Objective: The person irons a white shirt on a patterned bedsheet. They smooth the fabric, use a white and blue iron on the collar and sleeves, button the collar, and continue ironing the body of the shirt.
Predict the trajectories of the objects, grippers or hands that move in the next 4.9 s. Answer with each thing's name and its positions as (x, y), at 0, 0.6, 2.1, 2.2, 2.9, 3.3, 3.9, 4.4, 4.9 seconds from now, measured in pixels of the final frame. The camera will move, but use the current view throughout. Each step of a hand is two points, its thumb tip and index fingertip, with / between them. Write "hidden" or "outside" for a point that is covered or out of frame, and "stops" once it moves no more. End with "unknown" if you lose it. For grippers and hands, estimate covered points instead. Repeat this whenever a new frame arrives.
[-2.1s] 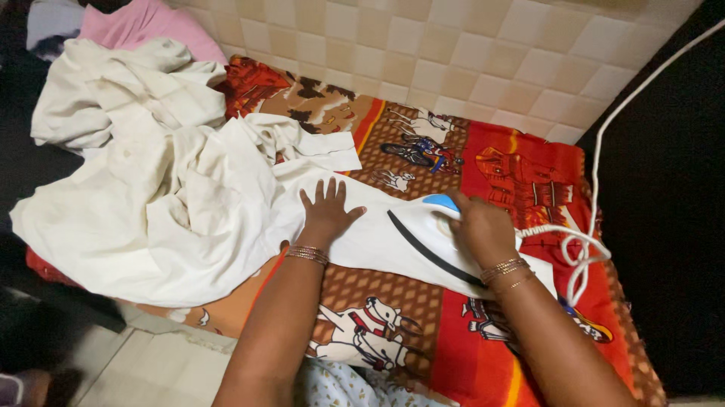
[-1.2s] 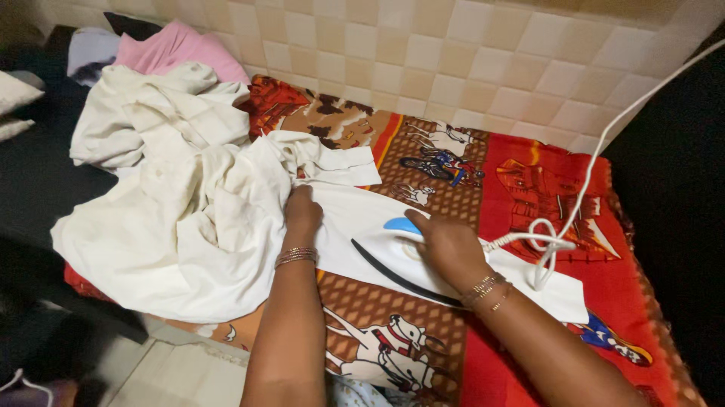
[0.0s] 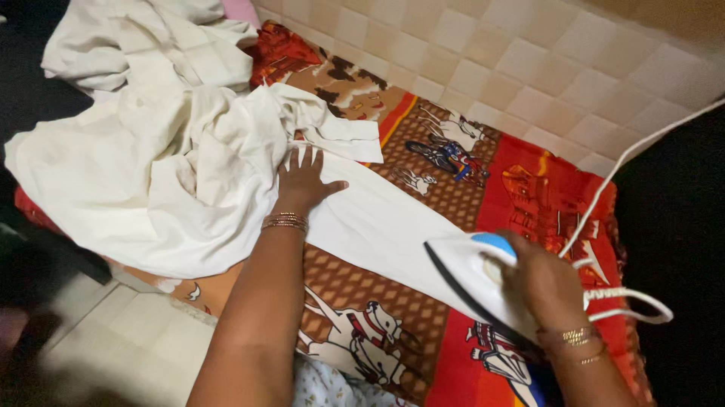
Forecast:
white and blue iron: (481, 277) (471, 275) (498, 275) (454, 284) (413, 232) (368, 221) (363, 205) (411, 265) (513, 293)
left hand: (348, 190)/(319, 152) (405, 226)/(405, 199) (384, 204)/(366, 171) (383, 203)/(365, 172) (324, 144)/(337, 151) (283, 127)/(307, 132) (267, 128)/(294, 149) (335, 186)/(312, 154) (353, 192)/(339, 156)
right hand: (499, 267)/(505, 239) (493, 275)/(496, 230) (512, 282)/(513, 236) (479, 286)/(476, 242) (427, 228)/(418, 187) (386, 217)/(372, 180) (373, 196)/(359, 159) (432, 265)/(421, 223) (526, 291)/(529, 247)

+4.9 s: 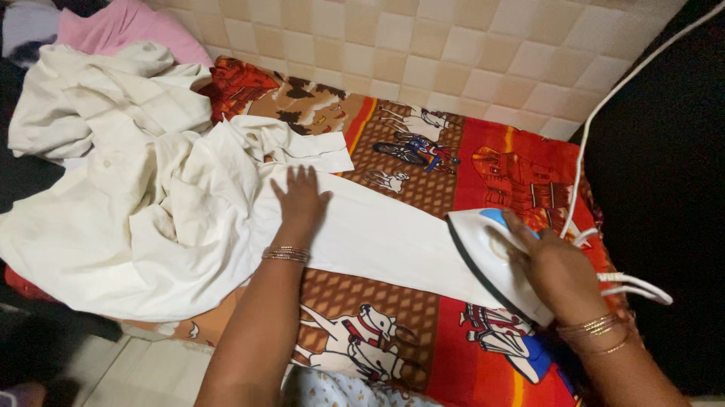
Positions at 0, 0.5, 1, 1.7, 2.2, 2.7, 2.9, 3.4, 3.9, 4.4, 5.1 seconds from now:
white and blue iron: (496, 260) (506, 215) (556, 149) (544, 158) stops
white long-sleeved shirt: (176, 220) (176, 220) (176, 220) (176, 220) (176, 220) (176, 220) (176, 220) (213, 218) (238, 201) (288, 233) (380, 221)
left hand: (333, 197)/(311, 166) (377, 221)/(361, 189) (377, 220)/(362, 189) (377, 219)/(361, 189) (376, 219)/(360, 189) (375, 219)/(359, 189) (380, 229)/(362, 194) (351, 262)/(346, 227) (328, 218)/(330, 202) (413, 258)/(418, 248) (243, 192)/(254, 186)
right hand: (508, 255)/(503, 212) (518, 211)/(517, 173) (558, 173)/(586, 155) (536, 188)/(557, 167) (555, 174)/(610, 155) (451, 252)/(468, 219) (459, 250)/(474, 236) (548, 204)/(545, 207) (588, 208)/(584, 203) (467, 247)/(455, 225) (583, 217)/(588, 202)

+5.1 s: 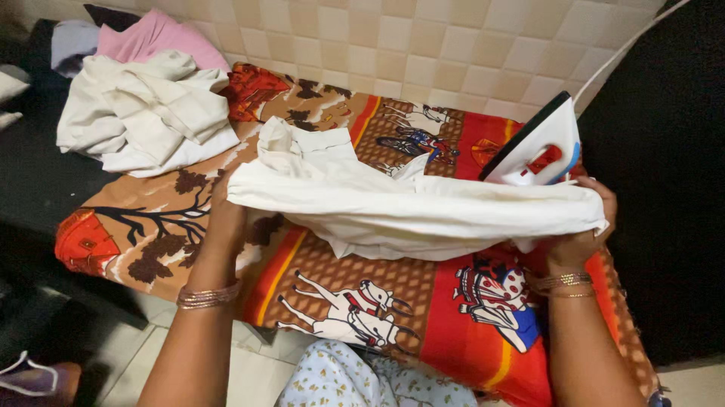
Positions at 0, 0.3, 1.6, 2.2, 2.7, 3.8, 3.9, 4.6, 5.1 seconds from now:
white long-sleeved shirt: (379, 203) (376, 236) (369, 165) (373, 178) (357, 205) (362, 184) (362, 184) (363, 184) (359, 171)
left hand: (256, 179)/(266, 174) (286, 210)/(289, 204) (220, 169)/(233, 163) (198, 186)/(207, 184) (293, 168)/(262, 127) (324, 232)/(319, 180) (316, 254)/(319, 199) (271, 209)/(272, 200) (247, 223)/(257, 211)
right hand: (571, 197)/(575, 183) (488, 218)/(485, 209) (514, 228)/(502, 213) (544, 269)/(529, 241) (478, 182)/(481, 171) (421, 215)/(426, 180) (408, 235)/(407, 198) (419, 250)/(410, 213) (463, 225)/(456, 208)

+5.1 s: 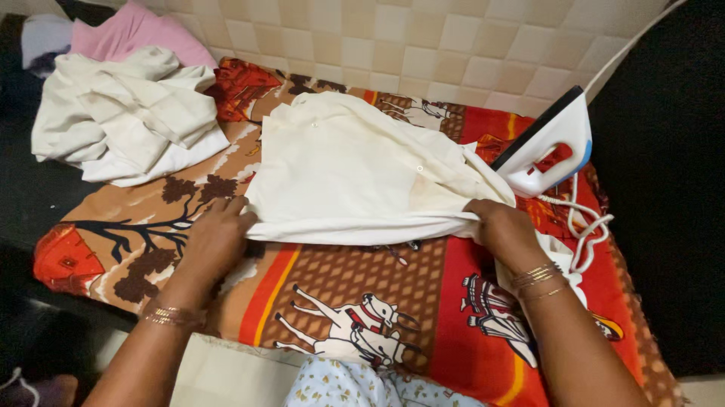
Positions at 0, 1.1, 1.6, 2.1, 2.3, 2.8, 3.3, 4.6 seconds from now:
white long-sleeved shirt: (362, 179) (358, 206) (355, 194) (358, 203) stops
left hand: (246, 235)/(256, 223) (235, 172)/(227, 174) (337, 282)/(335, 260) (292, 282)/(301, 274) (288, 274)/(296, 270) (323, 214)/(312, 187) (329, 227)/(311, 195) (349, 227)/(347, 206)
right hand: (473, 231)/(464, 213) (460, 219)/(455, 210) (476, 218)/(475, 214) (496, 221)/(496, 203) (515, 214)/(509, 203) (433, 234)/(440, 205) (416, 266)/(411, 223) (430, 224)/(428, 199)

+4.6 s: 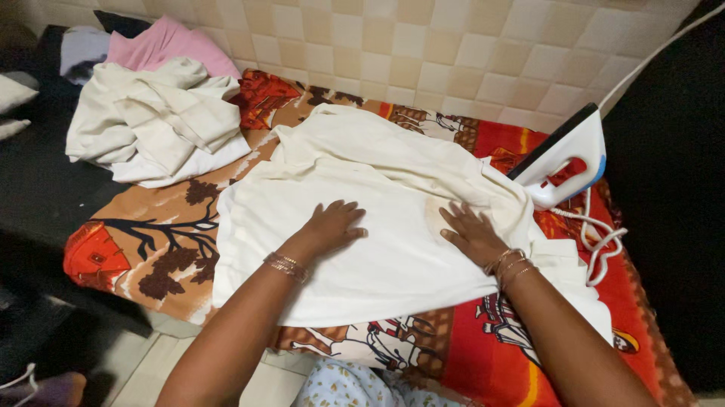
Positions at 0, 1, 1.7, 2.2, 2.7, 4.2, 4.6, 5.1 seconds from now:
white and blue iron: (563, 159) (577, 161) (427, 248) (453, 213) (406, 246) (305, 234) (309, 186) (298, 194)
left hand: (363, 233)/(362, 212) (371, 233)/(363, 200) (347, 210)/(339, 188) (347, 210)/(340, 188) (346, 209)/(339, 187) (238, 182)/(246, 184) (248, 204)/(254, 194) (248, 193)/(250, 193)
right hand: (443, 232)/(441, 208) (576, 173)/(599, 162) (439, 238)/(433, 213) (454, 206)/(458, 172) (421, 238)/(411, 204) (326, 223)/(297, 202) (324, 177)/(300, 152) (314, 183)/(288, 158)

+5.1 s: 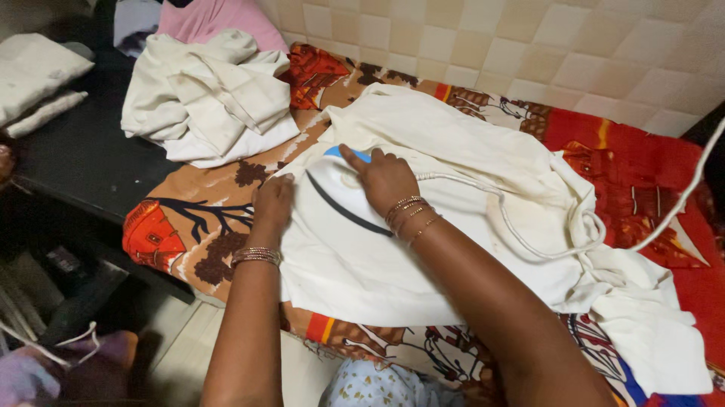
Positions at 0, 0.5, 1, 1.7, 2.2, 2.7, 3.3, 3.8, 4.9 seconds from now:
white and blue iron: (349, 190) (408, 233) (525, 227) (367, 177) (480, 232) (520, 226) (480, 234) (394, 220) (528, 232)
left hand: (290, 180)/(291, 180) (315, 200)/(296, 177) (318, 199)/(297, 175) (305, 193)/(294, 174) (306, 197)/(291, 174) (299, 265)/(254, 234) (255, 257)/(248, 244) (331, 201)/(327, 180) (325, 202)/(315, 179)
right hand: (364, 176)/(338, 148) (431, 222)/(407, 188) (543, 221)/(536, 180) (383, 163)/(359, 136) (502, 227)/(488, 186) (547, 216)/(540, 178) (500, 230)/(493, 189) (419, 209)/(392, 176) (546, 228)/(541, 183)

